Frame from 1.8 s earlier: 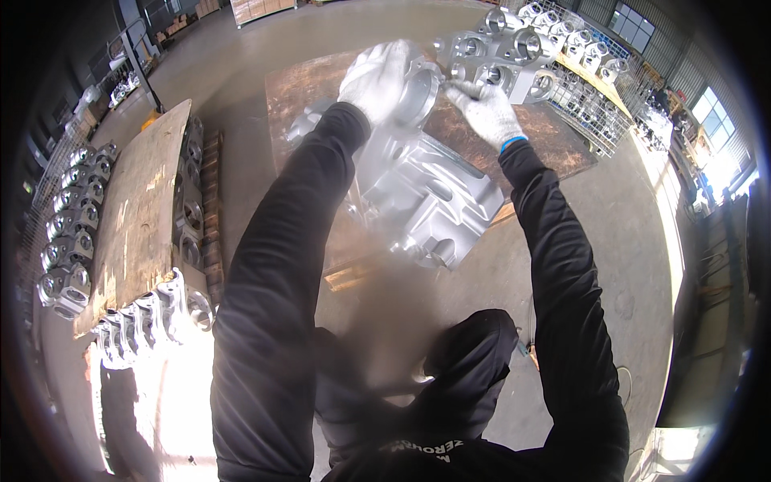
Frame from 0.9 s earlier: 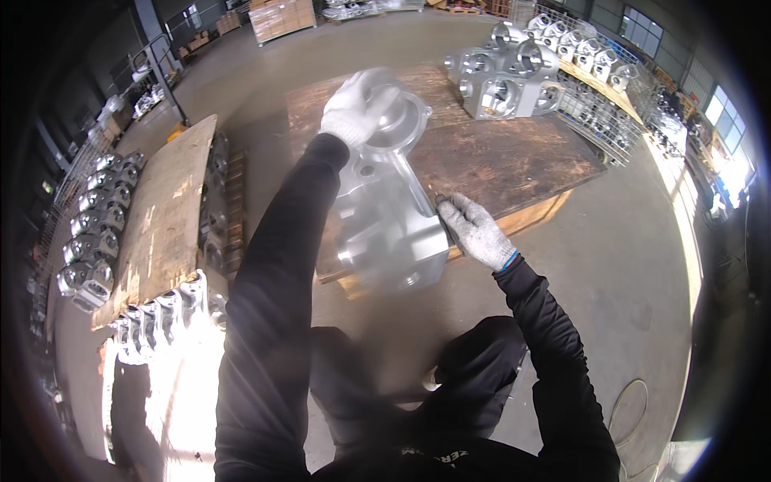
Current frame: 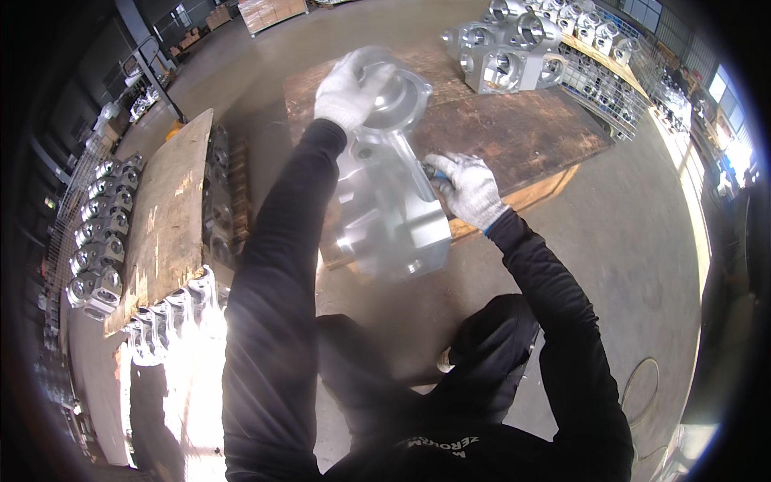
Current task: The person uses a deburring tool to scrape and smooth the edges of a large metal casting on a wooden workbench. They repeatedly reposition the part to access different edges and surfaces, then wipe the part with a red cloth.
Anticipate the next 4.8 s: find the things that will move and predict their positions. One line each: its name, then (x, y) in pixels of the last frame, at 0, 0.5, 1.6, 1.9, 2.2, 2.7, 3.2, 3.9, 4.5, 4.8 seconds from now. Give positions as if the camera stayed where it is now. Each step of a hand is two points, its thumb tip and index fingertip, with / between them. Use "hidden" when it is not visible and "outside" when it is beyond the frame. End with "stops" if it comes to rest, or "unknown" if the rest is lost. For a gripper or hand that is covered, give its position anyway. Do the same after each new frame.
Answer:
large silver metal casting: (385, 175) (398, 190) (396, 189) (388, 188) (396, 205) (415, 205) (403, 206) (400, 221) (400, 213) (421, 173)
blue-handled deburring tool: (435, 174) (461, 227) (437, 269) (431, 267) (414, 267) (409, 253) (412, 257) (416, 295) (421, 312) (465, 270)
left hand: (387, 71)/(377, 56) (397, 105)/(382, 74) (431, 182)/(424, 180) (439, 192)/(415, 196) (436, 233)/(423, 241) (419, 267)/(422, 226) (430, 296)/(434, 233) (436, 288)/(440, 229) (434, 289)/(435, 222) (489, 217)/(477, 176)
right hand: (436, 178)/(430, 158) (467, 234)/(463, 219) (440, 272)/(439, 261) (426, 270)/(433, 266) (408, 270)/(410, 263) (405, 255)/(406, 252) (396, 264)/(410, 252) (409, 299)/(418, 289) (407, 305)/(407, 303) (464, 247)/(456, 256)

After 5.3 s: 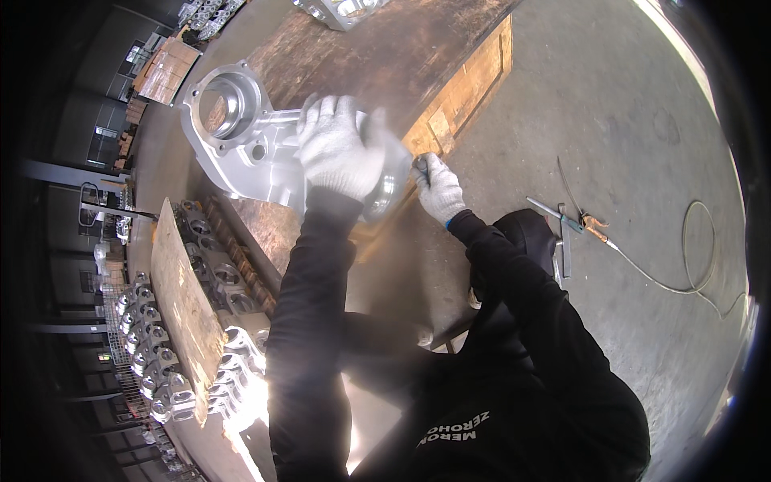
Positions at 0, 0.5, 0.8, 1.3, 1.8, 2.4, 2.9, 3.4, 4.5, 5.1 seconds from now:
large silver metal casting: (293, 147) (291, 147) (288, 147) (291, 146) (291, 144) (291, 147) (292, 155) (294, 168) (298, 143) (298, 143)
blue-handled deburring tool: (423, 171) (416, 172) (415, 176) (398, 209) (414, 192) (424, 212) (555, 245) hidden hidden hidden
red abrasive cloth: (543, 243) (543, 243) (543, 243) (543, 243) (543, 243) (543, 243) (543, 243) (533, 227) (313, 355) (309, 353)
left hand: (377, 112)/(354, 107) (377, 111)/(353, 108) (383, 114)/(353, 104) (383, 108)/(355, 105) (384, 108)/(361, 105) (381, 109)/(358, 106) (360, 114)/(345, 109) (339, 115)/(330, 109) (389, 302)/(369, 268) (408, 292)/(391, 261)
right hand: (418, 172)/(420, 165) (413, 178)/(413, 163) (407, 183)/(410, 173) (394, 219)/(399, 205) (415, 201)/(424, 190) (421, 221)/(428, 207) (547, 249)/(553, 247) (530, 252)/(559, 247) (433, 299)/(420, 278) (400, 296)/(391, 289)

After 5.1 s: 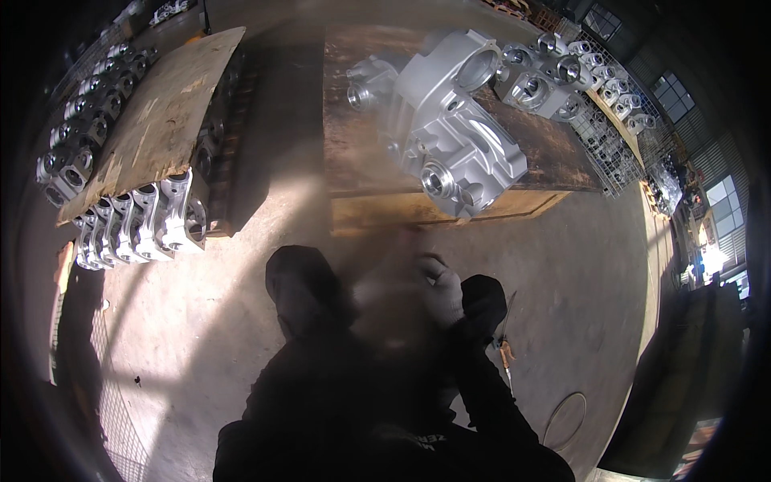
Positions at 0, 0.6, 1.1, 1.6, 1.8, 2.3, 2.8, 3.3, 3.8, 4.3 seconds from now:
large silver metal casting: (446, 124) (446, 124) (446, 124) (446, 120) (448, 120) (448, 126) (456, 123) (469, 132) (450, 114) (458, 127)
red abrasive cloth: (407, 247) (463, 257) (534, 259) (516, 205) (506, 216) (489, 219) (502, 209) (560, 205) (466, 94) (474, 93)
left hand: (405, 280)/(404, 250) (417, 268)/(429, 249) (434, 229)/(433, 208) (518, 155)/(503, 142) (516, 156)/(499, 152) (511, 155)/(498, 151) (516, 160)/(501, 154) (516, 90)/(519, 66) (486, 41)/(483, 40) (502, 46)/(501, 42)
right hand: (411, 276)/(409, 266) (428, 282)/(414, 255) (475, 277)/(476, 261) (489, 221)/(483, 197) (452, 230)/(457, 210) (454, 228)/(460, 210) (473, 230)/(467, 205) (525, 230)/(531, 211) (460, 95)/(463, 97) (475, 101)/(469, 92)

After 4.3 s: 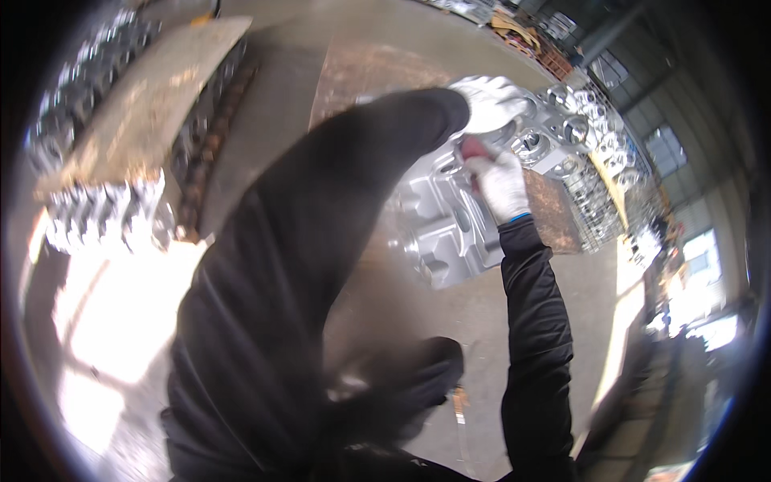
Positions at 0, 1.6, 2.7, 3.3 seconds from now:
large silver metal casting: (448, 193) (449, 192) (435, 198) (423, 162)
red abrasive cloth: (473, 153) (495, 158) (451, 277) (358, 204)
left hand: (518, 108)/(516, 100) (496, 100)/(509, 85) (513, 120)/(493, 94) (430, 161)/(414, 97)
right hand: (473, 163)/(468, 150) (500, 170)/(496, 151) (439, 290)/(443, 266) (360, 235)/(360, 217)

